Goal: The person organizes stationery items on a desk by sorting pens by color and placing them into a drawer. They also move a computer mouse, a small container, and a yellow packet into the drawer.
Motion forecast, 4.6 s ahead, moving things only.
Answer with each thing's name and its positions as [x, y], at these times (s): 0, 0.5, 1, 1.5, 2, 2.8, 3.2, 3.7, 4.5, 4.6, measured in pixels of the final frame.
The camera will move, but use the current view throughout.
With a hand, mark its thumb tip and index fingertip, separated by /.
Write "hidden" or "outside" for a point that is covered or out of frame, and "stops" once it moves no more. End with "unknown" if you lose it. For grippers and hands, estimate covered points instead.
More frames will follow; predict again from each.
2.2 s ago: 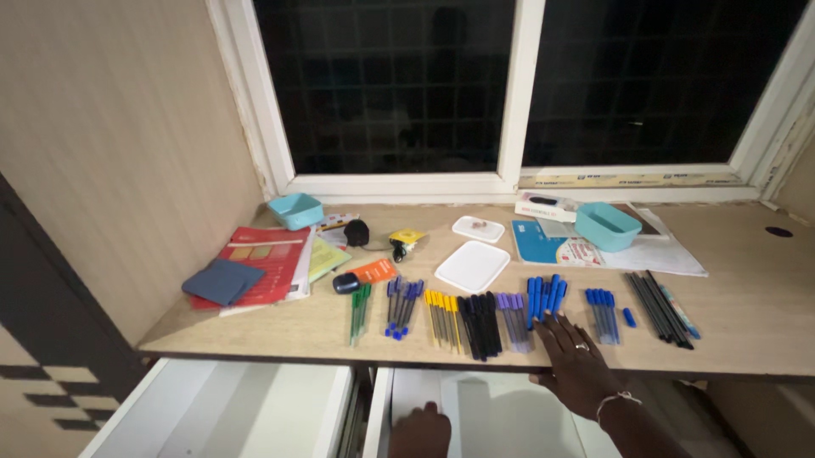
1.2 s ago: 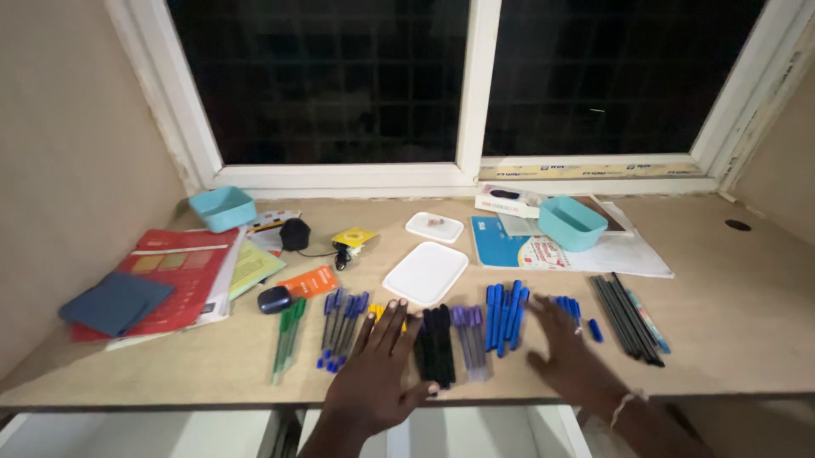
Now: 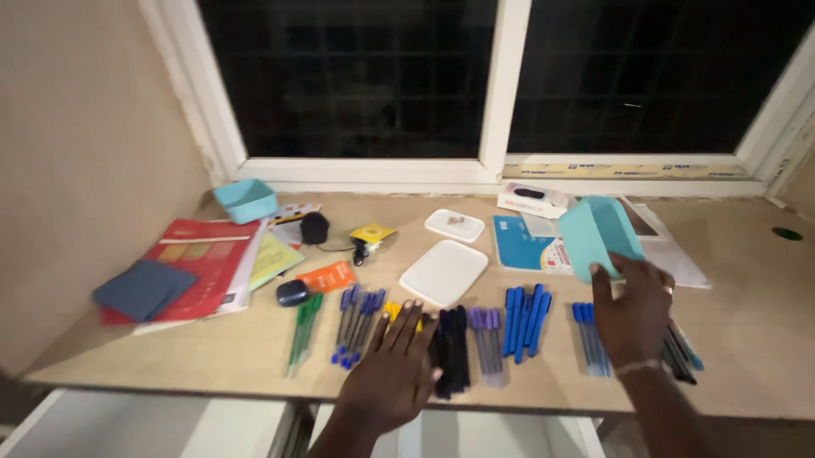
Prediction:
open teal plastic container: [599, 237] [492, 409] outside outside outside outside [461, 454] stops
left hand: [434, 371]/[427, 319] [421, 422]/[393, 369] outside outside/[391, 457] outside [294, 358]/[275, 328] [281, 353]/[273, 317] [283, 351]/[274, 311] stops
right hand: [593, 271]/[606, 258] outside/[525, 451] outside outside outside outside/[520, 455] [485, 308]/[479, 294] [448, 228]/[461, 209] [432, 225]/[448, 218] [435, 222]/[452, 217]

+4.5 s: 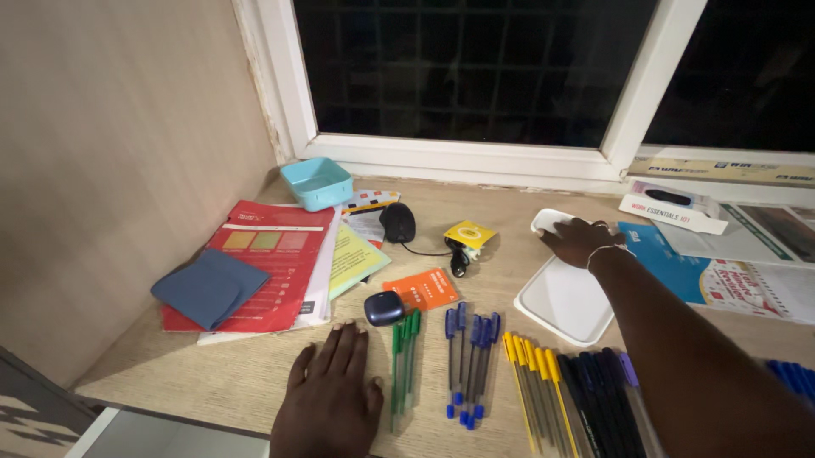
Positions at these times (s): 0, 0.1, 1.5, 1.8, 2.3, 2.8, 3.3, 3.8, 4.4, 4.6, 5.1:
left hand: [373, 385]/[359, 326] [371, 386]/[357, 327] [366, 376]/[356, 328] [365, 378]/[354, 329] [368, 377]/[358, 330] [363, 379]/[353, 330] [355, 346]/[356, 331] [481, 284]/[472, 258] [456, 249]/[452, 227] [473, 249]/[471, 233] [461, 236]/[466, 230]
right hand: [538, 233]/[552, 225] [541, 230]/[558, 224] outside outside outside [676, 421]/[694, 375] [690, 411]/[697, 386] [682, 408]/[688, 382] [672, 406]/[680, 381] [675, 409]/[681, 383] [680, 411]/[681, 392]

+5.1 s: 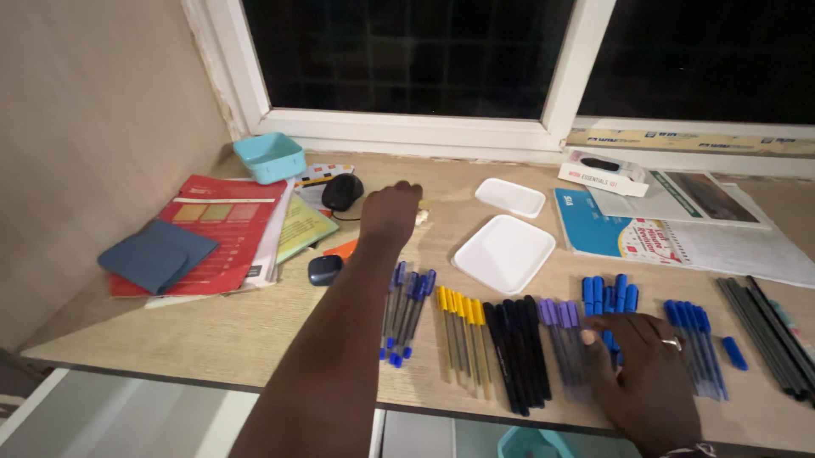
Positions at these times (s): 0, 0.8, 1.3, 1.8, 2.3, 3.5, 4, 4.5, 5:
yellow packet: [418, 202] [373, 248] [379, 246] [374, 250] [375, 252] [384, 226] [508, 414] outside outside
orange packet: [344, 249] hidden hidden hidden hidden [387, 229] [432, 312] [485, 407] outside
left hand: [408, 203]/[414, 197] [357, 246]/[344, 244] [368, 262]/[360, 235] [369, 261]/[347, 199] [373, 261]/[343, 201] [379, 230]/[375, 220] [507, 426]/[494, 413] outside outside
right hand: [587, 340]/[592, 325] [589, 342]/[601, 337] [590, 343]/[598, 340] [592, 349]/[598, 344] [590, 347]/[598, 344] [603, 352]/[605, 343] [604, 351]/[604, 339] outside outside

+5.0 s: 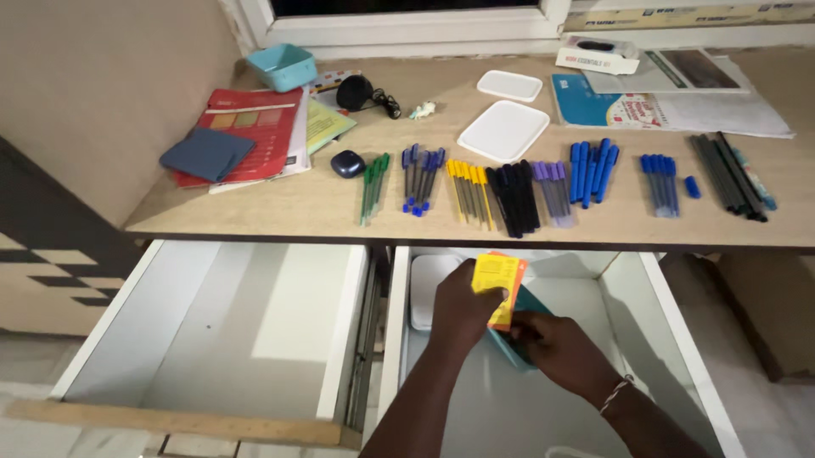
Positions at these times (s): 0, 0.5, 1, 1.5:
yellow packet: [495, 285] [511, 286] [516, 314] [516, 320]
orange packet: [516, 277] [526, 271] [519, 299] [510, 293]
left hand: [503, 293]/[488, 272] [507, 294]/[499, 279] [499, 309]/[503, 294] [490, 303]/[485, 282]
right hand: [516, 333]/[506, 322] [529, 300]/[529, 295] [538, 320]/[532, 299] [539, 312]/[525, 283]

